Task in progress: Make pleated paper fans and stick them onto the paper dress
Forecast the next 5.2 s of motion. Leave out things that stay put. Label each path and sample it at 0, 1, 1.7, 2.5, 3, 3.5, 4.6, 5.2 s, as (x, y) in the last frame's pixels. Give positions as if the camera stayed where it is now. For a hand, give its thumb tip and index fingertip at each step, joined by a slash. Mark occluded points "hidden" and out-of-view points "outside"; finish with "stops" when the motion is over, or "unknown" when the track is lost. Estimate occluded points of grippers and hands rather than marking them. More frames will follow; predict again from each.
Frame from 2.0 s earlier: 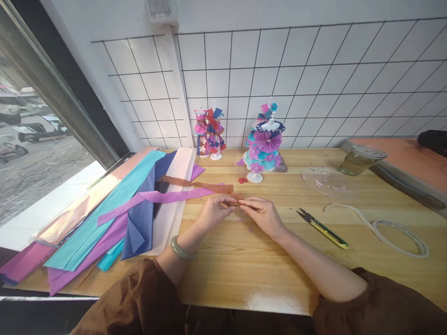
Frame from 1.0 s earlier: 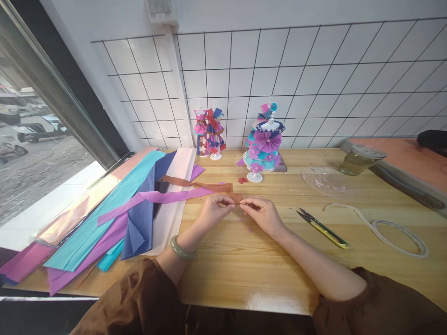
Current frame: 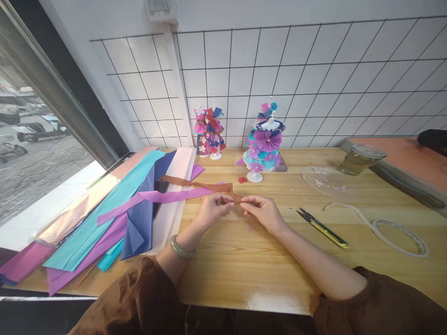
left hand: (237, 205)/(235, 202) (238, 207)/(238, 204) (236, 206)/(238, 206) (236, 207)/(237, 207) (238, 207)/(237, 207) (237, 206)/(235, 206) (237, 205)/(235, 202) (238, 207)/(234, 189)

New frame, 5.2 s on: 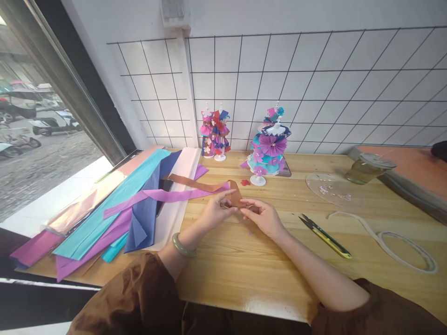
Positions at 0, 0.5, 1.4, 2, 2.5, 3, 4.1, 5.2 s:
left hand: (240, 209)/(236, 191) (238, 210)/(238, 195) (237, 209)/(241, 205) (237, 208)/(241, 206) (237, 209)/(240, 207) (238, 208)/(238, 207) (241, 210)/(238, 192) (237, 209)/(241, 207)

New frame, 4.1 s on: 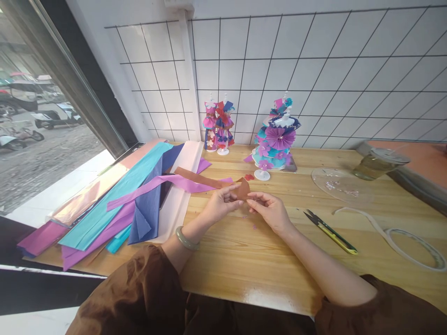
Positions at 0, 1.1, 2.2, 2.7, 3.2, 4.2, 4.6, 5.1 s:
left hand: (245, 204)/(242, 186) (241, 203)/(245, 201) (242, 202)/(243, 202) (243, 200)/(241, 201) (243, 200)/(240, 198) (243, 202)/(243, 199) stops

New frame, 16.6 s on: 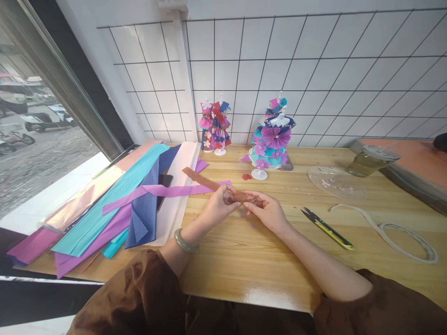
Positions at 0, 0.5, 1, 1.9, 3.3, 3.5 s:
left hand: (242, 204)/(236, 194) (241, 204)/(235, 195) (241, 204)/(235, 195) (240, 202)/(244, 200) stops

